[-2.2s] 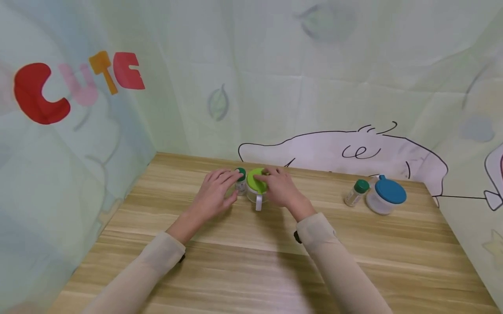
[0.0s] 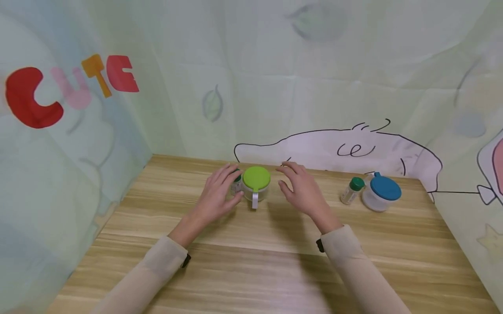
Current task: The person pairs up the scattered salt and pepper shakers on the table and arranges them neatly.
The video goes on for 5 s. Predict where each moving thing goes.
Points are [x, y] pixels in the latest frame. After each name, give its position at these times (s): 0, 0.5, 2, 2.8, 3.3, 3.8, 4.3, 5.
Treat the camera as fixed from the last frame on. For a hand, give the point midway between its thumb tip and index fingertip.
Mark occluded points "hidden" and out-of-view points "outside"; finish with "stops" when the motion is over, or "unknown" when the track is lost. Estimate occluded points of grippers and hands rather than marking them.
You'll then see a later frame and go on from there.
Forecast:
left hand: [234, 182] [235, 183] [254, 185] [272, 189] [290, 192] [306, 189] [318, 187] [334, 184]
right hand: [269, 175] [302, 174] [365, 188] stops

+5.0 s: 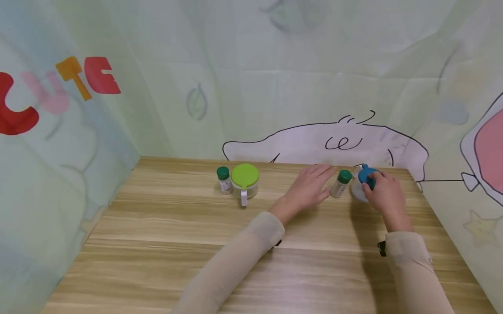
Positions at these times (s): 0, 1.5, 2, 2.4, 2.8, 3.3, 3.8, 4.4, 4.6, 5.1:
small clear shaker with dark green cap: [340, 183] [345, 183] [344, 183] [340, 183] [330, 183] [319, 183] [305, 184] [294, 182] stops
left hand: [322, 179] [337, 179] [337, 178] [334, 177] [326, 176] [315, 176] [300, 177] [289, 176] stops

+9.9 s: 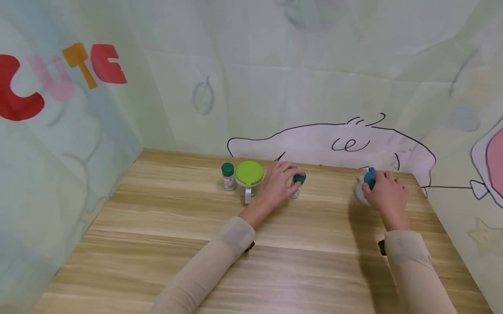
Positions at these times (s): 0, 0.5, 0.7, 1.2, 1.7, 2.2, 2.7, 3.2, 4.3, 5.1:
seasoning jar with blue lid: [371, 187] [371, 188] [372, 188] [371, 188] [372, 187] [370, 188] [358, 187] [343, 187] [317, 187] [316, 188]
right hand: [359, 180] [361, 179] [360, 177] [364, 178] [365, 177] [364, 175] [352, 173] [337, 175] [308, 174] [305, 178]

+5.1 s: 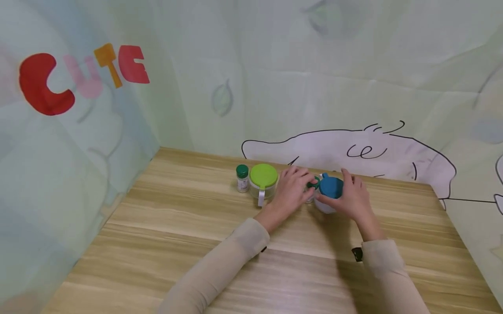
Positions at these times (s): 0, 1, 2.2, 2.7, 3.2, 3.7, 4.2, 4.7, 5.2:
right hand: [319, 182] [318, 191] [322, 188] [320, 191] stops

